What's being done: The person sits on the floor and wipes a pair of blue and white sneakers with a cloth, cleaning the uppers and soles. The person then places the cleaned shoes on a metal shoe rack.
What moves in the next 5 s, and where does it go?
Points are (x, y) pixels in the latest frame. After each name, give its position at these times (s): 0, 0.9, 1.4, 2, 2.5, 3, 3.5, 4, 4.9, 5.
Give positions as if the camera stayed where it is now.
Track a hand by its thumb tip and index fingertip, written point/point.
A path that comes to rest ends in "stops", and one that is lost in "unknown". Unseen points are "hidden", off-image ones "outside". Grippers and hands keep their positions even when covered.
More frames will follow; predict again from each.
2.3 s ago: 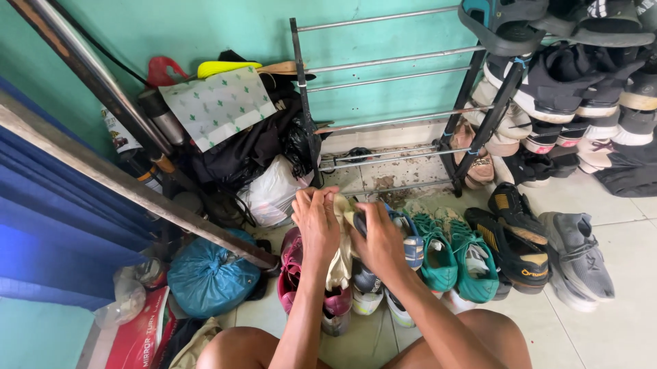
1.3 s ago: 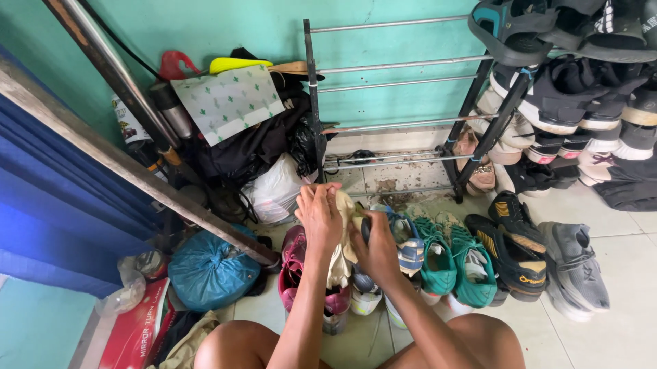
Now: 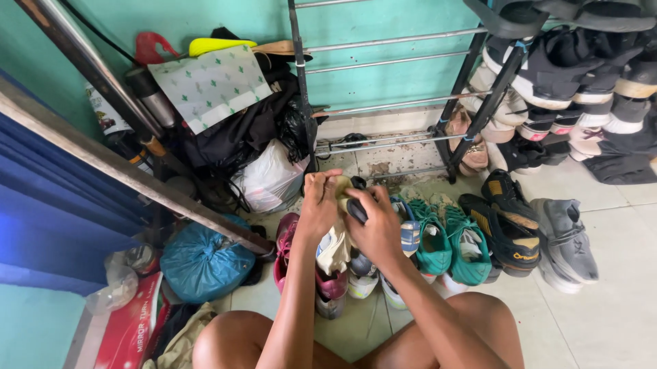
blue and white sneaker with cream sole: (334, 231) (340, 231) (337, 231) (339, 233) (353, 225) (343, 228) (326, 234) (326, 232) stops
yellow and dark gray cloth: (355, 205) (367, 210) (357, 208) (359, 204) (366, 180) (383, 200) (341, 201) (344, 204) (349, 211) (357, 214)
left hand: (332, 178)/(341, 181) (336, 177)/(342, 187) (328, 181)/(334, 187) (336, 183)/(341, 185) (344, 185)/(351, 182) (335, 179)/(347, 174) (324, 180)/(335, 173) (333, 179)/(343, 173) (327, 179)/(335, 175) (328, 181)/(336, 177)
right hand: (345, 212)/(347, 192) (356, 207)/(364, 196) (343, 212)/(348, 213) (348, 211)/(353, 199) (361, 182)/(361, 172) (377, 194)/(384, 200) (334, 227)/(332, 215) (333, 216)/(336, 203) (340, 219)/(339, 212) (349, 210)/(354, 215)

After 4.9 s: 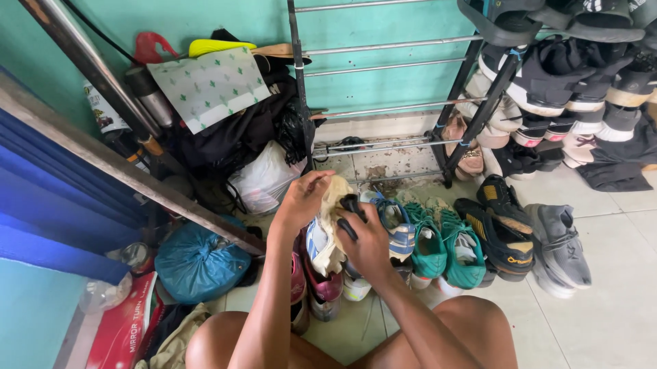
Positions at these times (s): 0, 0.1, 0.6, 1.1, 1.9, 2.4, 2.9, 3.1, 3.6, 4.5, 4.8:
yellow and dark gray cloth: (347, 213) (355, 216) (365, 215) (356, 211) (354, 200) (351, 213) (341, 210) (335, 202) (360, 209) (344, 210) (348, 209)
left hand: (326, 181)/(334, 177) (327, 182)/(335, 179) (343, 176)/(346, 178) (319, 180)/(333, 181) (333, 174)/(341, 179) (323, 172)/(330, 172) (324, 169)/(339, 168) (328, 169)/(328, 166) (320, 170)/(331, 168) (321, 170)/(334, 167) (330, 174)/(340, 172)
right hand: (338, 220)/(337, 213) (347, 211)/(352, 217) (352, 221)/(356, 214) (344, 207)/(354, 207) (344, 204)/(350, 203) (340, 223)/(342, 212) (330, 223)/(335, 214) (325, 217)/(327, 212) (349, 215)/(353, 209) (328, 217)/(337, 207) (337, 213)/(342, 207)

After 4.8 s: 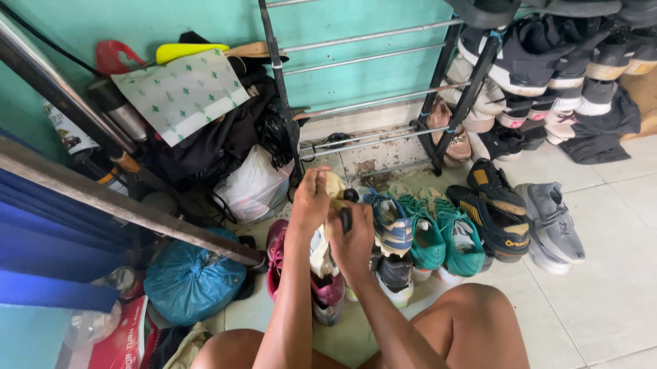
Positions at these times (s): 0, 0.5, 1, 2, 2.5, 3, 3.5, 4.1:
blue and white sneaker with cream sole: (322, 234) (324, 227) (323, 227) (334, 231) (334, 230) (339, 221) (332, 218) (330, 220)
yellow and dark gray cloth: (344, 208) (354, 205) (342, 211) (353, 191) (352, 187) (354, 194) (385, 184) (348, 193)
left hand: (322, 174)/(332, 171) (307, 175)/(319, 170) (308, 175)/(321, 170) (323, 175)/(336, 172) (326, 178)/(336, 176) (329, 190)/(330, 179) (316, 194)/(315, 182) (311, 193)/(315, 187)
right hand: (333, 214)/(338, 207) (340, 211)/(345, 198) (330, 224)/(331, 217) (341, 194)/(352, 177) (343, 190)/(348, 175) (350, 201)/(349, 179) (383, 158)/(399, 150) (342, 190)/(340, 179)

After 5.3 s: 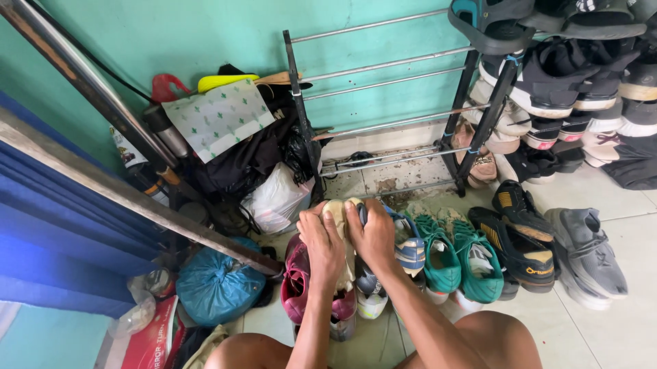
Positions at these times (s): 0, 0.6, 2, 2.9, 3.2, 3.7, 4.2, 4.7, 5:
blue and white sneaker with cream sole: (342, 246) (340, 243) (322, 219) (323, 224) (330, 235) (326, 218) (310, 230) (318, 231) (317, 241)
yellow and dark gray cloth: (359, 213) (359, 211) (344, 210) (367, 214) (360, 222) (344, 199) (323, 210) (339, 211) (327, 219)
left hand: (327, 215)/(328, 210) (324, 214)/(325, 210) (303, 200)/(301, 192) (297, 216)/(310, 213) (327, 233)/(320, 228) (321, 201)/(326, 204) (301, 220)/(305, 205) (316, 236)/(308, 234) (314, 243)/(305, 239)
right hand: (346, 205)/(358, 210) (342, 206)/(356, 211) (334, 219)/(337, 197) (362, 198)/(373, 187) (340, 222)/(354, 214) (336, 216)/(336, 193) (320, 221)/(318, 212) (331, 220)/(333, 205) (328, 232)/(318, 219)

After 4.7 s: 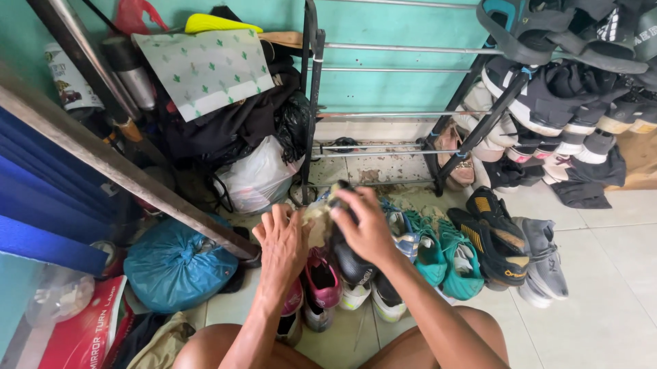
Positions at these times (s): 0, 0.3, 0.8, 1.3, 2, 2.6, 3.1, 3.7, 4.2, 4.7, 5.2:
blue and white sneaker with cream sole: (315, 220) (309, 230) (313, 231) (320, 224) (324, 200) (322, 190) (325, 188) (332, 193) (330, 201) (321, 208) (315, 205)
yellow and dark gray cloth: (341, 201) (323, 208) (335, 223) (348, 212) (352, 200) (359, 204) (351, 205) (376, 208) (375, 215) (383, 206) (354, 195)
left hand: (313, 225)/(302, 222) (308, 232)/(295, 227) (313, 244)/(297, 236) (313, 241)/(300, 235) (313, 224)/(295, 236) (308, 222)/(291, 229) (311, 223)/(293, 231) (295, 214)/(288, 215) (296, 213)/(297, 188) (318, 233)/(314, 193) (323, 230)/(321, 194)
right hand: (332, 210)/(335, 194) (322, 222)/(313, 206) (329, 217)/(329, 208) (343, 203)/(346, 191) (348, 188)/(350, 186) (363, 184)/(361, 187) (339, 195)/(345, 194) (370, 181)/(380, 170) (366, 194)/(381, 179) (384, 188)/(393, 172) (348, 192)/(350, 187)

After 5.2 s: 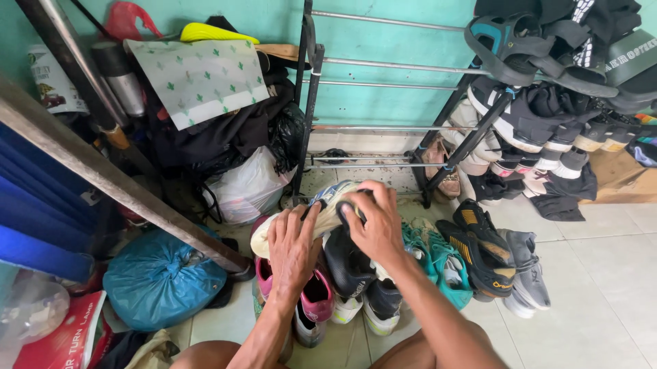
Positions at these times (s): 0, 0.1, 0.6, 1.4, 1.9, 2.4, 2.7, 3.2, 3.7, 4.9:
blue and white sneaker with cream sole: (311, 216) (310, 215) (308, 221) (318, 222) (318, 217) (314, 220) (309, 224) (313, 223) (311, 212) (312, 247)
yellow and dark gray cloth: (351, 206) (348, 199) (348, 201) (371, 208) (388, 208) (355, 206) (352, 192) (382, 193) (398, 170) (350, 220)
left hand: (318, 241)/(317, 205) (318, 240)/(318, 207) (314, 240)/(315, 212) (322, 250)/(324, 221) (315, 245)/(313, 211) (318, 245)/(319, 210) (316, 246)/(316, 215) (313, 247)/(309, 212) (309, 238)/(297, 205) (329, 229)/(306, 197)
right hand: (345, 204)/(346, 198) (347, 195)/(351, 183) (347, 192)/(350, 187) (368, 199)/(375, 187) (393, 184)/(395, 179) (340, 209)/(342, 203) (346, 192)/(353, 176) (394, 168)/(401, 165) (392, 171)/(412, 170) (343, 240)/(349, 202)

